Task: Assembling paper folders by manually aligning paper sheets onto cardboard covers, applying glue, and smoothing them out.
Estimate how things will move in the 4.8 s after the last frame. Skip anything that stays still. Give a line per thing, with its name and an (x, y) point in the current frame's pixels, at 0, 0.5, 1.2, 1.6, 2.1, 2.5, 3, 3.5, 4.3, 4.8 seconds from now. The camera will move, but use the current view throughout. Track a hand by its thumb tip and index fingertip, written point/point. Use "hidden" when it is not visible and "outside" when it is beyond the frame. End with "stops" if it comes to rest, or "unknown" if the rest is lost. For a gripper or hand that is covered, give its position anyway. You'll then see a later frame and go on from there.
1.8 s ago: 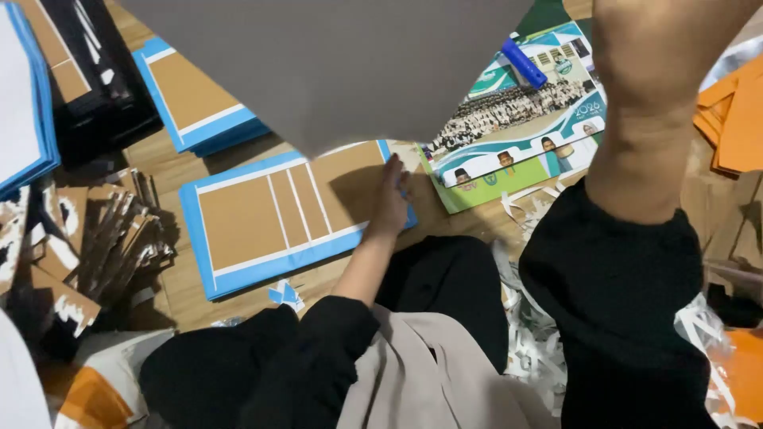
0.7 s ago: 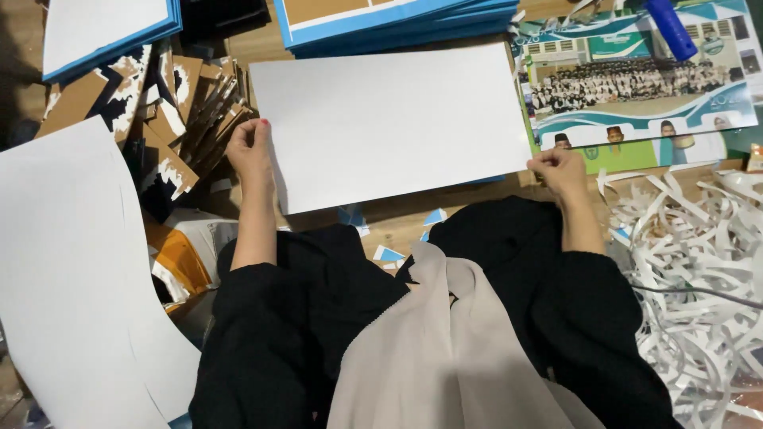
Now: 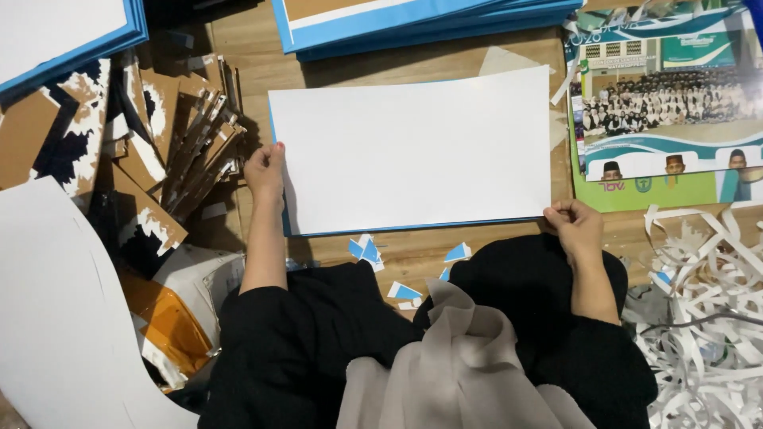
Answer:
left hand: (279, 146)/(280, 152) (279, 152)/(279, 159) (281, 153)/(280, 159) (282, 156)/(282, 159) (284, 154)/(284, 156) (287, 154)/(284, 159) (284, 155)/(280, 160) (282, 153)/(278, 158) (284, 162)/(280, 157) (286, 164)/(281, 156)
right hand: (546, 211)/(552, 207) (539, 215)/(548, 211) (536, 218)/(547, 215) (540, 221)/(545, 219) (539, 221)/(542, 219) (538, 223)/(544, 218) (536, 221)/(542, 218) (533, 219)/(543, 218) (544, 217)/(553, 215) (545, 215)/(552, 211)

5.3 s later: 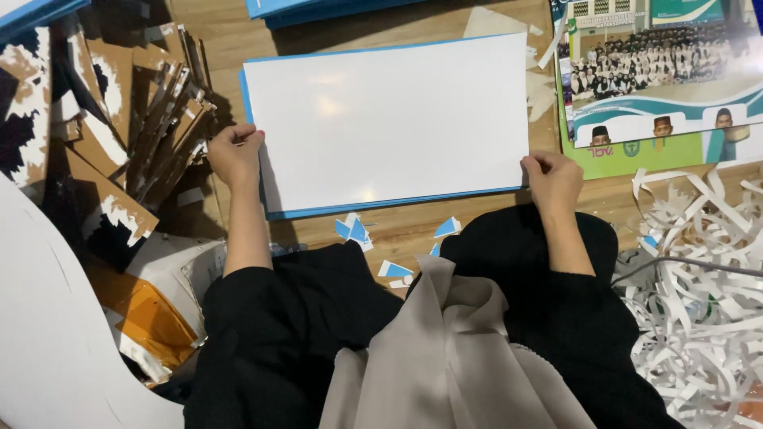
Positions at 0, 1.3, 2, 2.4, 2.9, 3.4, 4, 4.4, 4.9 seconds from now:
white glossy paper sheet: (391, 123) (399, 132) (397, 141) (395, 144) (398, 141) (399, 141) (393, 141) (391, 136) (393, 128)
left hand: (260, 138)/(252, 131) (259, 119)/(252, 107) (261, 106)/(249, 94) (259, 98)/(255, 97) (255, 94)/(253, 96) (259, 98)/(250, 99) (256, 119)/(248, 113) (260, 121)/(252, 114) (261, 168)/(255, 157)
right hand: (526, 161)/(532, 157) (528, 79)/(535, 67) (523, 80)/(530, 65) (520, 59)/(526, 52) (520, 57)/(526, 48) (519, 59)/(524, 53) (526, 96)/(532, 92) (517, 108)/(524, 104) (533, 166)/(538, 155)

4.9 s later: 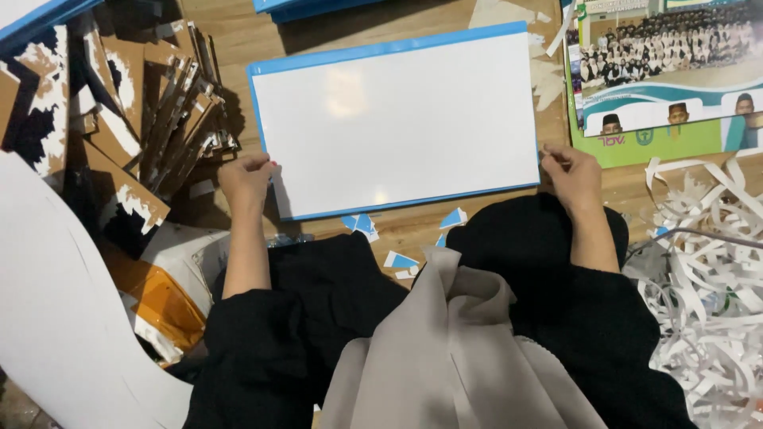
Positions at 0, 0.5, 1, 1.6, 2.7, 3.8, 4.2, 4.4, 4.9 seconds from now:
left hand: (271, 166)/(264, 156) (278, 182)/(272, 172) (285, 204)/(276, 197) (275, 209)/(279, 197) (280, 209)/(278, 197) (281, 199)/(275, 190) (284, 201)/(272, 193) (330, 203)/(293, 167) (393, 147)/(361, 100)
right hand: (542, 160)/(546, 149) (544, 177)/(549, 169) (536, 178)/(550, 185) (539, 174)/(546, 179) (542, 173)/(547, 177) (547, 169)/(547, 156) (546, 165)/(550, 155) (523, 167)/(533, 154) (433, 124)/(448, 83)

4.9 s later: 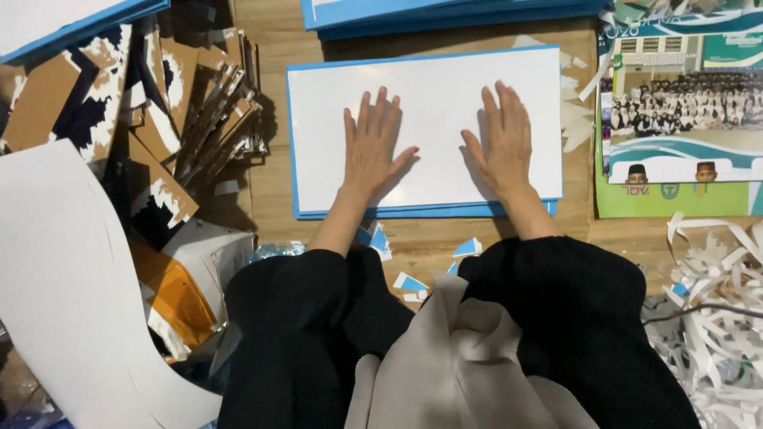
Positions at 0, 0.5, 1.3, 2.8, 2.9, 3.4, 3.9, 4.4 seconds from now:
left hand: (420, 149)/(396, 100) (403, 124)/(376, 82) (414, 214)/(419, 216) (404, 198)/(415, 205) stops
right hand: (464, 130)/(484, 92) (466, 106)/(508, 72) (424, 195)/(424, 187) (413, 199)/(417, 196) (411, 200)/(416, 197) stops

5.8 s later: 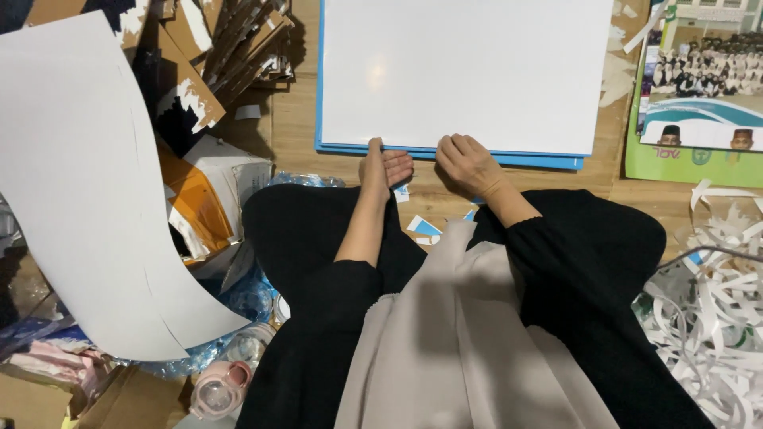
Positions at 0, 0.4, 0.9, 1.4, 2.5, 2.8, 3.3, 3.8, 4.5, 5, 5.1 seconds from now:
gray cloth: hidden hidden hidden (675, 273) (583, 46) (407, 100) (583, 137) (534, 85) (357, 86) (360, 9) (357, 6)
left hand: (379, 137)/(402, 150) (416, 120)/(402, 103) (443, 133)/(400, 91) (443, 137)/(397, 92) (399, 118)/(387, 52) (391, 57)/(390, 43) (400, 79)/(388, 51) (417, 105)/(419, 71) (451, 170)/(441, 153) (439, 133)/(431, 137) (430, 123)/(424, 120)
right hand: (436, 152)/(441, 146) (440, 172)/(447, 136) (579, 156)/(601, 152) (703, 246)/(705, 252) (559, 57)/(578, 5) (367, 129)/(365, 89) (570, 126)/(611, 106) (545, 69)/(548, 65) (333, 110)/(333, 113) outside outside

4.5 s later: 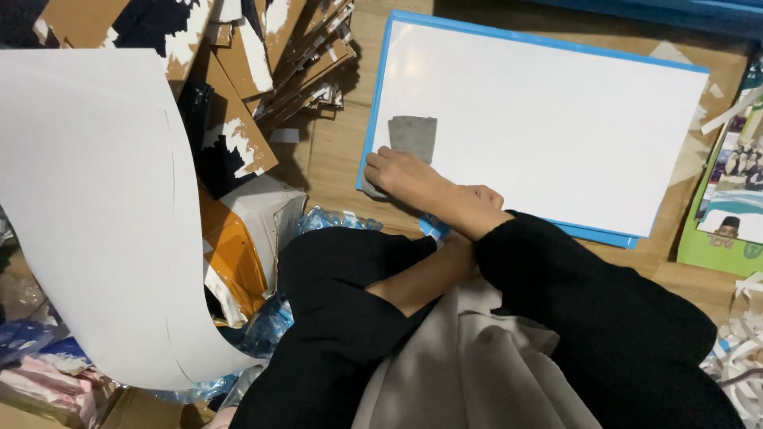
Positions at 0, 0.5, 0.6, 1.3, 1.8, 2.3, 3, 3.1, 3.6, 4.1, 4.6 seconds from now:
gray cloth: (407, 148) (422, 68) (420, 65) (646, 82) (636, 144) (614, 205) (567, 81) (570, 122) (546, 147) (545, 137) (478, 161)
left hand: (476, 222)/(468, 203) (473, 190)/(463, 189) (468, 182)/(461, 175) (485, 198)/(472, 114) (466, 190)/(470, 113) (458, 168)/(488, 108) (471, 160)/(504, 120) (467, 162)/(502, 119) (470, 152)/(499, 114) (473, 182)/(490, 92) (447, 183)/(464, 113)
right hand: (376, 169)/(376, 172) (432, 22)/(431, 11) (425, 32)/(427, 15) (674, 104)/(679, 96) (654, 182)/(662, 174) (609, 219)/(630, 198) (574, 75)/(574, 76) (565, 116)/(565, 117) (558, 143)/(557, 145) (556, 140)/(558, 139) (501, 119)/(504, 113)

